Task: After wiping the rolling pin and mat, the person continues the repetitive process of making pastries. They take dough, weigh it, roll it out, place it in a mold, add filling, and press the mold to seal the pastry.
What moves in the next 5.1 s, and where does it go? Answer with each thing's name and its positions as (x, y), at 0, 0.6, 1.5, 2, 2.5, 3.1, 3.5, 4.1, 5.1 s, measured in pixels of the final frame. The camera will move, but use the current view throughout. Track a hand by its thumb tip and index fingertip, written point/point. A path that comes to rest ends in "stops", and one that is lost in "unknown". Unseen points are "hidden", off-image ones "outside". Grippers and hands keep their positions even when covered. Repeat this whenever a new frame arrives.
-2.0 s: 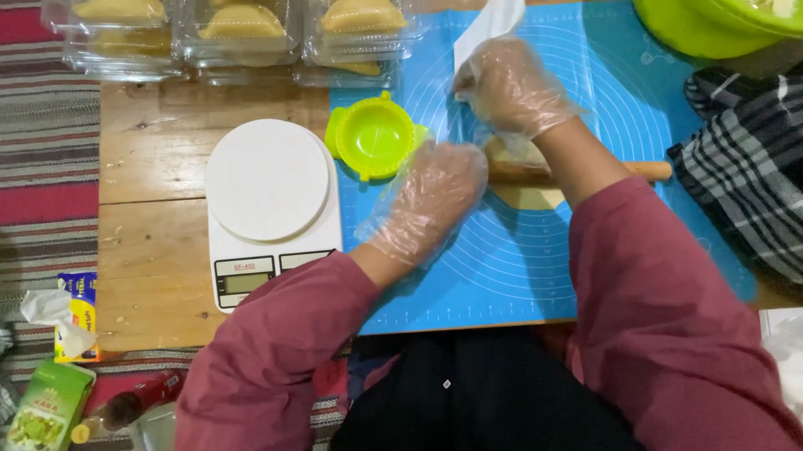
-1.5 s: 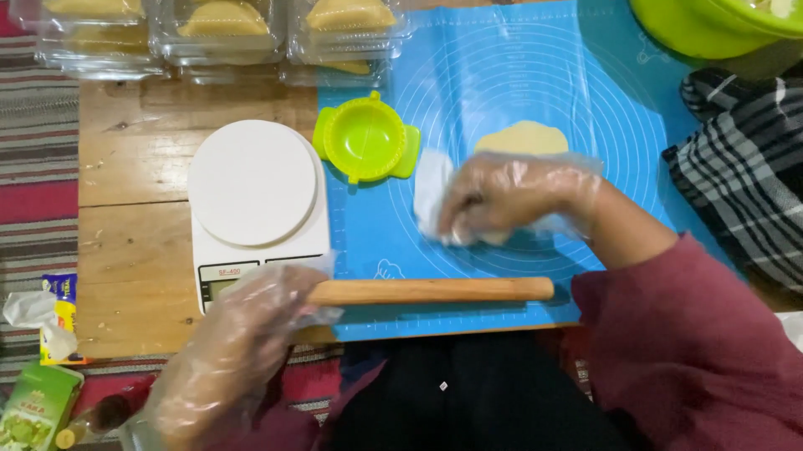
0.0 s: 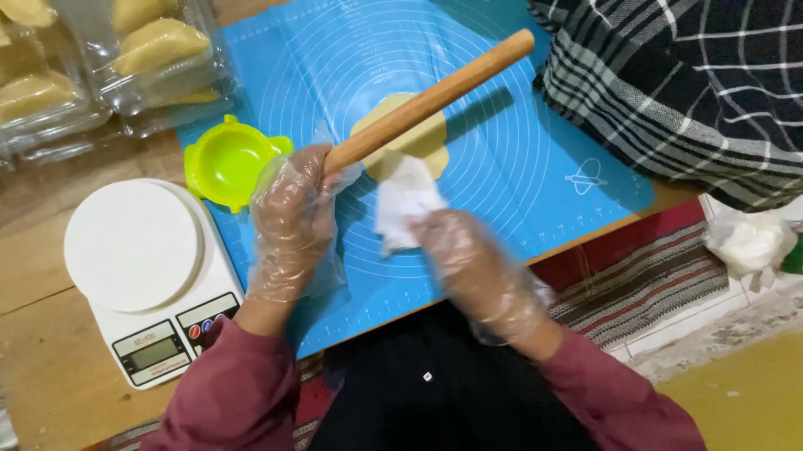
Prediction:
white paper tissue: (406, 203) (589, 171) hidden hidden hidden hidden hidden hidden hidden
wooden rolling pin: (414, 110) (407, 126) (400, 142) (402, 152) (400, 161) (379, 135) (366, 120) (375, 147) (392, 173)
left hand: (338, 166)/(330, 146) (330, 178)/(328, 156) (342, 180)/(336, 156) (334, 174)/(331, 160) (331, 175)/(334, 160) (347, 201)/(330, 144) (356, 195)/(310, 134) (347, 193)/(316, 146) (350, 216)/(358, 180)
right hand: (449, 238)/(429, 226) (615, 190)/(616, 176) (446, 130)/(433, 119) (429, 117)/(443, 107) (442, 108)/(457, 111) (405, 42)/(423, 57) (392, 0)/(405, 14) (409, 70)/outside (433, 129)/(413, 79)

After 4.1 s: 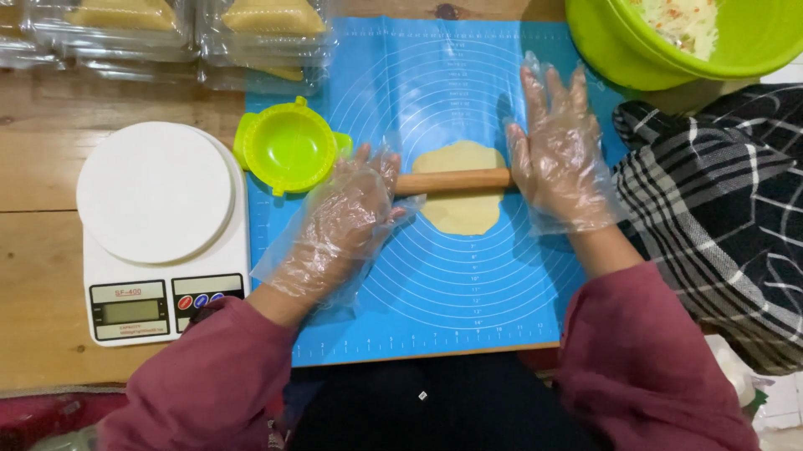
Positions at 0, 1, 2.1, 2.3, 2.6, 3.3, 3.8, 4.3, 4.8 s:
wooden rolling pin: (459, 180) (462, 208) (481, 223) (510, 103) (505, 109) (517, 122) stops
flat pale yellow dough sheet: (459, 188) (459, 188) (459, 188) (459, 188) (459, 188) (438, 184) (436, 182) (436, 184) (441, 194)
left hand: (404, 209)/(395, 157) (395, 229)/(413, 199) (425, 216)/(424, 202) (376, 170)/(381, 159) (387, 156)/(383, 142) (399, 151)/(389, 146) (401, 173)/(391, 161) (407, 164)/(398, 142) (452, 167)/(444, 166)
right hand: (511, 124)/(532, 64) (512, 183)/(507, 132) (510, 234)/(517, 204) (535, 162)/(552, 144) (532, 149)/(546, 131) (452, 148)/(439, 130) (461, 143)/(456, 131) (462, 148)/(446, 128) (436, 170)/(429, 133)

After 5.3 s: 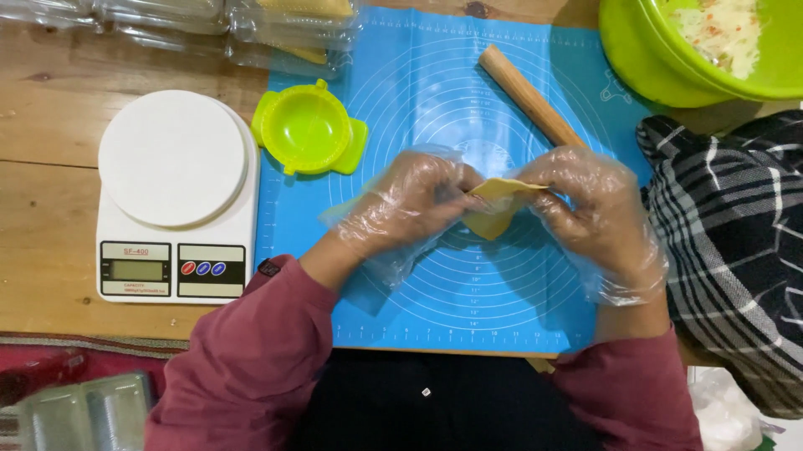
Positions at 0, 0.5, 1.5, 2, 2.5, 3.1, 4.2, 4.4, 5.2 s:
wooden rolling pin: (563, 135) (563, 135) (563, 135) (545, 139) (524, 192) (519, 178) (526, 143) (529, 136) (508, 167)
flat pale yellow dough sheet: (497, 203) (488, 202) (486, 188) stops
left hand: (482, 205)/(487, 194) (466, 184)/(468, 178) (438, 138)/(442, 128) (426, 109)/(427, 101) (443, 169)/(435, 166) (432, 153)/(437, 152) (424, 146)/(439, 121) (420, 144)/(432, 125) (461, 179)/(435, 157)
right hand: (523, 188)/(515, 183) (514, 195)/(505, 204) (516, 163)/(542, 149) (553, 169)/(560, 142) (526, 201)/(533, 180) (529, 137)/(542, 110) (535, 98)/(543, 67) (535, 93)/(537, 65) (523, 173)/(519, 148)

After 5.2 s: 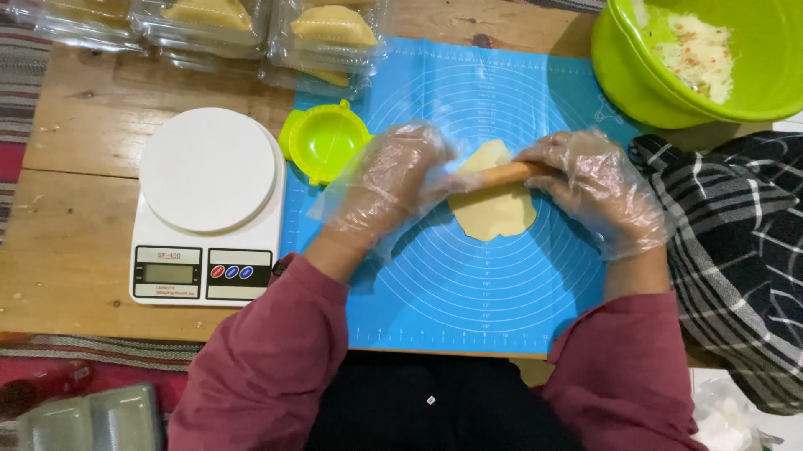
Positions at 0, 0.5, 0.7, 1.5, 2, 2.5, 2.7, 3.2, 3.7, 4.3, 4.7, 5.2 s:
wooden rolling pin: (508, 174) (502, 168) (498, 164) (491, 146) (489, 138) (490, 135) (496, 137) (494, 122) (488, 114) (491, 121) stops
flat pale yellow dough sheet: (492, 192) (492, 192) (492, 192) (492, 192) (492, 192) (492, 192) (495, 205) (497, 205) (495, 208) (494, 209) (502, 229) (498, 231)
left hand: (463, 187)/(439, 166) (458, 199)/(426, 187) (430, 194)/(432, 180) (414, 172)/(428, 167) (399, 157)/(410, 155) (437, 154)/(441, 170) (453, 163)/(457, 178) (452, 145)/(450, 167) (445, 141)/(446, 157) (457, 156)/(466, 176) (498, 211)/(513, 158) (491, 207)/(486, 199)
right hand: (521, 182)/(517, 159) (489, 142)/(484, 94) (482, 129)/(487, 78) (475, 106)/(484, 56) (487, 79)/(484, 31) (526, 195)/(538, 180) (517, 196)/(527, 190) (518, 190)/(521, 185) (519, 193)/(520, 177) (517, 189)/(517, 177) (507, 196)/(503, 190) (502, 237)/(508, 186)

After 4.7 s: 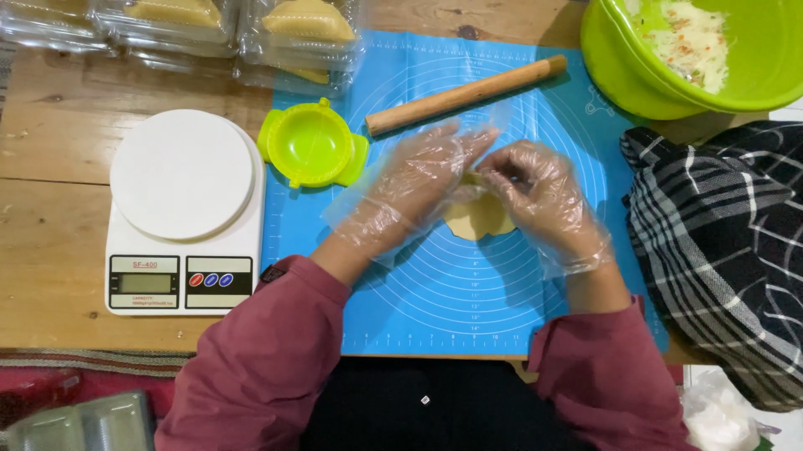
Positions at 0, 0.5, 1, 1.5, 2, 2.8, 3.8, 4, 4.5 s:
wooden rolling pin: (467, 95) (467, 95) (467, 95) (467, 95) (467, 95) (467, 95) (467, 95) (472, 96) (508, 121)
flat pale yellow dough sheet: (477, 205) (471, 206) (502, 229) (478, 219) (478, 219) (484, 223) (469, 204) (479, 200) (479, 200)
left hand: (477, 190)/(490, 135) (467, 184)/(463, 177) (456, 207)/(462, 202) (450, 179)/(450, 184) (439, 187)/(448, 160) (448, 209)/(462, 181) (425, 171)/(425, 144) (411, 155)/(412, 130) (444, 136)/(427, 104)
right hand: (483, 172)/(479, 166) (478, 214)/(483, 161) (542, 217)/(534, 198) (511, 191)/(499, 180) (517, 198)/(505, 188) (522, 200)/(515, 193) (518, 170)/(526, 155) (538, 130)/(544, 122) (497, 128)/(497, 126)

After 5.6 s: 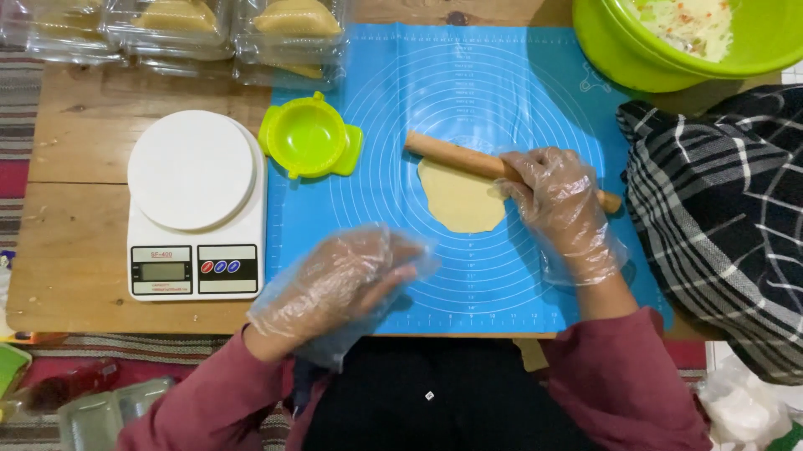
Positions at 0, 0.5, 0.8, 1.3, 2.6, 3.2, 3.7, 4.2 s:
wooden rolling pin: (512, 172) (507, 179) (507, 187) (517, 175) (524, 159) (523, 157) (523, 131) (523, 158)
left hand: (426, 288)/(429, 268) (443, 246)/(456, 217) (440, 207)/(440, 140) (461, 153)/(442, 91) (466, 128)/(453, 69) (467, 143)/(451, 90) (468, 83)/(453, 23) (461, 160)/(450, 104)
right hand: (504, 185)/(503, 158) (502, 190)/(500, 170) (499, 181)/(508, 176) (527, 143)/(529, 114) (535, 111)/(561, 75) (531, 123)/(562, 78) (540, 69)/(574, 20) (535, 138)/(567, 91)

